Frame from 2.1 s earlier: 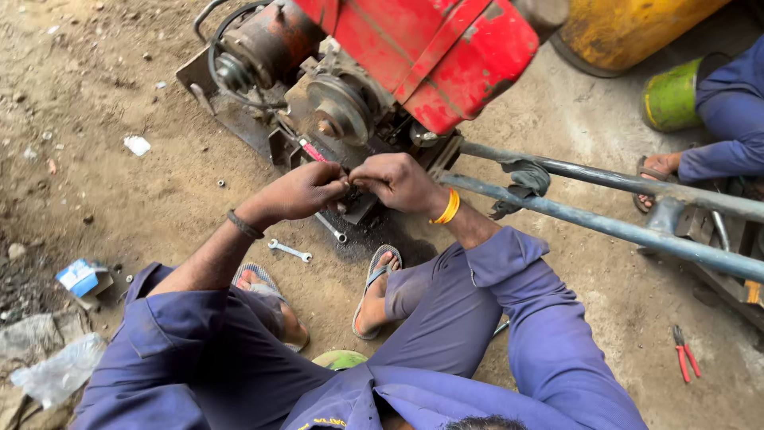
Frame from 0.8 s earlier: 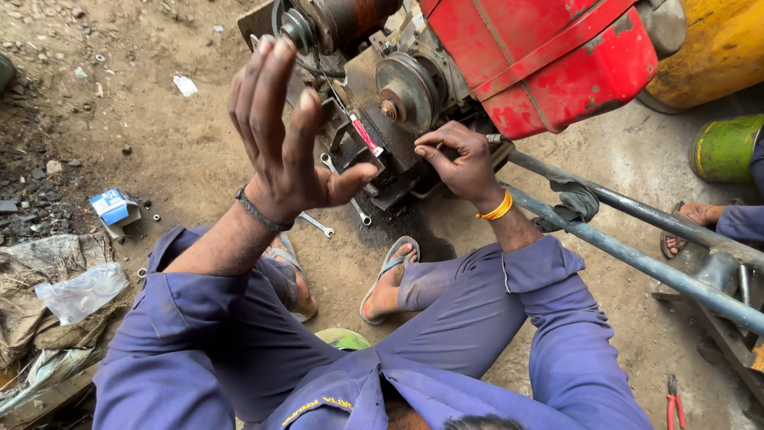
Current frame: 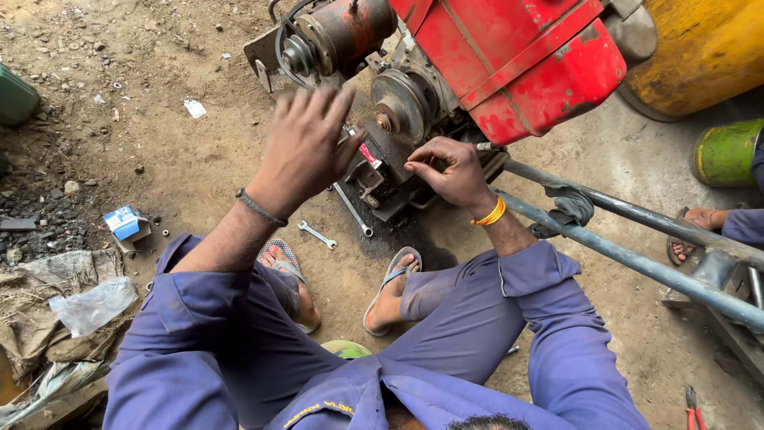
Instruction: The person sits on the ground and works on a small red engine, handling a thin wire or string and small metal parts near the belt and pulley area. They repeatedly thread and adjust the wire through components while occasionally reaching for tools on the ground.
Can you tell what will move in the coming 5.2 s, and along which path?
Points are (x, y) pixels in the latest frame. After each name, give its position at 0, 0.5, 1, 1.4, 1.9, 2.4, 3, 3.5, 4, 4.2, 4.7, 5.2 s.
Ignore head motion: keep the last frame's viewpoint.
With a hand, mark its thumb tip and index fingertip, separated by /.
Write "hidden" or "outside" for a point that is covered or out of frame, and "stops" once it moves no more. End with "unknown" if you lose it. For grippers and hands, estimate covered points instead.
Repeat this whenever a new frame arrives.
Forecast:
thin orange wire: (417, 161) (413, 172) (407, 172) (389, 178) (384, 175) (380, 175) (376, 168) (380, 166) (374, 175) (379, 182) (375, 188) hidden
left hand: (361, 136)/(344, 89) (340, 185)/(324, 155) (368, 191)/(363, 160) (383, 182)/(379, 173) (379, 175)/(375, 165) (364, 161)/(355, 157) (369, 171)/(370, 167) (364, 168)/(365, 163) (351, 175)/(346, 175) (339, 185)/(337, 186) (352, 188)/(354, 183) (351, 190)/(353, 183)
right hand: (407, 164)/(413, 158) (403, 173)/(408, 167) (398, 177)/(402, 171) (387, 184)/(389, 176) (385, 184)/(384, 174) (380, 178)/(385, 171) (379, 172)/(380, 160) (386, 168)/(387, 157) (383, 183)/(388, 174) (379, 185)/(387, 170) (374, 196)/(381, 191) (371, 190)/(369, 178)

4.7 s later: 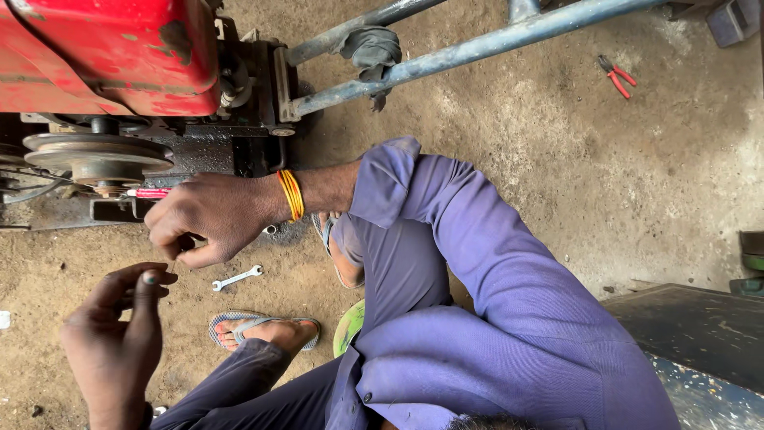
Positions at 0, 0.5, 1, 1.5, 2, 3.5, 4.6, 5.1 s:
thin orange wire: (174, 260) hidden hidden hidden hidden hidden (198, 268) (198, 270)
left hand: (162, 275)/(162, 266) (163, 280)/(160, 268) (198, 251)/(203, 252) (206, 261)/(206, 260) (204, 260)/(202, 260) (202, 262)/(199, 261) (179, 298)/(169, 296) (172, 297)/(165, 307)
right hand: (183, 265)/(181, 256) (161, 281)/(143, 276) (251, 304)/(275, 297) (393, 409)/(428, 343) (448, 346)/(489, 310) (440, 338)/(489, 308) (192, 289)/(190, 283) (183, 294)/(182, 290)

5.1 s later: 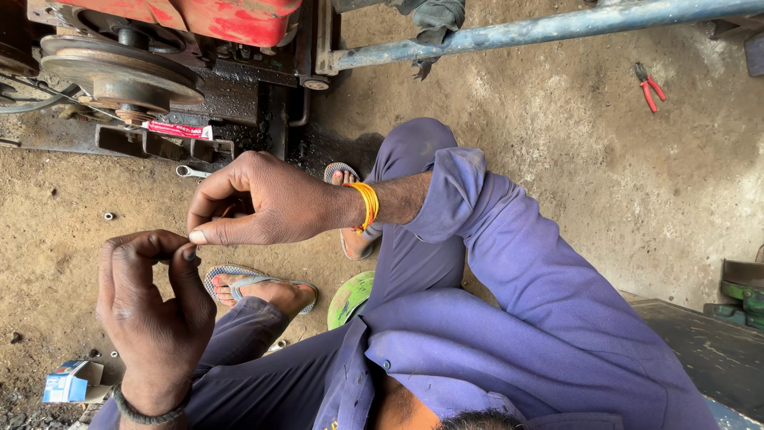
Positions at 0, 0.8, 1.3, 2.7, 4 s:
thin orange wire: (215, 219) (225, 192) (204, 181) hidden (601, 370)
left hand: (182, 243)/(174, 253) (191, 226)/(208, 219) (169, 215)/(193, 219) (182, 209)/(203, 210) (189, 202)/(202, 207)
right hand: (198, 242)/(196, 238) (224, 201)/(217, 199) (241, 166)/(222, 158) (256, 171)/(259, 177) outside

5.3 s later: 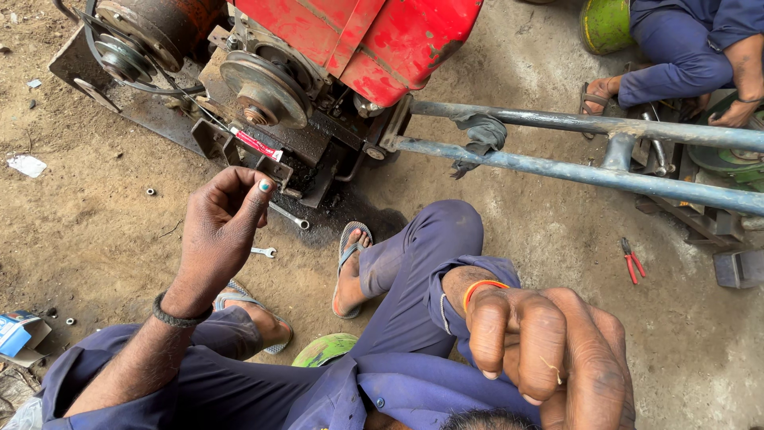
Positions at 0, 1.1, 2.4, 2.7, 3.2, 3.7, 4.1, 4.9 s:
thin orange wire: (553, 369) hidden (269, 214) (274, 210) (286, 207) (298, 203) (283, 186) (288, 203)
left hand: (270, 183)/(272, 190) (272, 176)/(273, 184) (255, 214)/(257, 207) (259, 213)/(258, 204) (164, 171)/(169, 172) (283, 210)/(285, 200) (264, 192)/(261, 190) (294, 223)/(280, 218)
right hand: (561, 421)/(572, 386) (418, 125)/(418, 121) (277, 219)/(276, 203) (285, 215)/(286, 203) (340, 170)/(333, 170) (296, 214)/(295, 204) (388, 232)/(373, 176) (296, 230)/(289, 204)

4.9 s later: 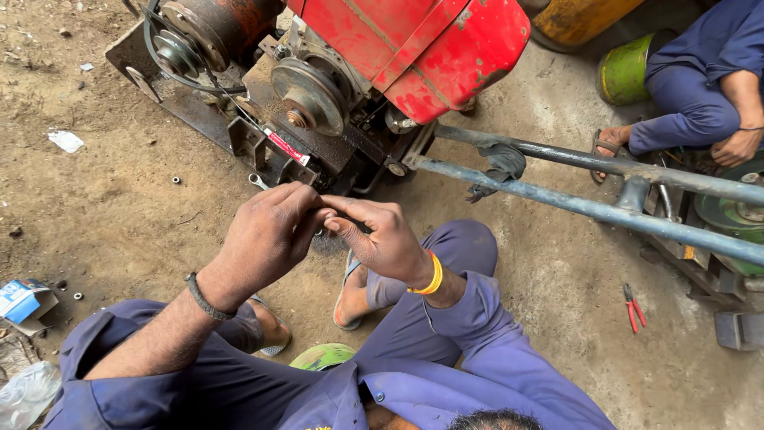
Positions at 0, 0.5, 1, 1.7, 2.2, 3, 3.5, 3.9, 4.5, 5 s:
thin orange wire: (323, 197) (326, 207) (330, 184) (336, 149) (334, 161) (333, 177) (333, 188) (326, 200) (325, 192) (338, 185)
left hand: (327, 216)/(314, 211) (324, 207)/(316, 204) (316, 170)/(307, 158) (325, 162)/(324, 148) (322, 167)/(320, 155) (320, 184)/(313, 175) (273, 184)/(270, 183) (311, 206)/(311, 197) (312, 188)/(310, 183) (321, 190)/(315, 182)
right hand: (327, 223)/(323, 198) (334, 213)/(333, 204) (331, 162)/(332, 157) (351, 153)/(350, 148) (339, 160)/(336, 156) (347, 160)/(349, 164) (353, 184)/(355, 188) (335, 198)/(339, 194) (336, 196)/(335, 199) (351, 182)/(351, 184)

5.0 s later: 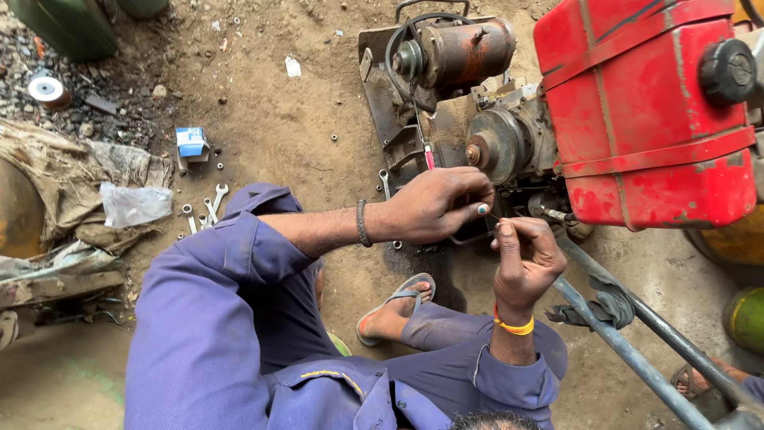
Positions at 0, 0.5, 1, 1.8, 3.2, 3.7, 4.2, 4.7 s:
thin orange wire: (495, 217) hidden hidden hidden (490, 241) (475, 231) stops
left hand: (482, 212)/(482, 203) (491, 221)/(499, 210) (490, 214)/(491, 215) (482, 266)/(488, 266) (472, 247)/(489, 228) (469, 230)/(475, 221) (466, 206)/(471, 195) (465, 227)/(473, 218)
right hand: (504, 223)/(503, 224) (515, 227)/(509, 225) (488, 240)/(482, 234) (492, 283)/(486, 273) (502, 241)/(508, 239) (477, 235)/(484, 233) (501, 228)/(505, 226) (485, 232)/(491, 228)

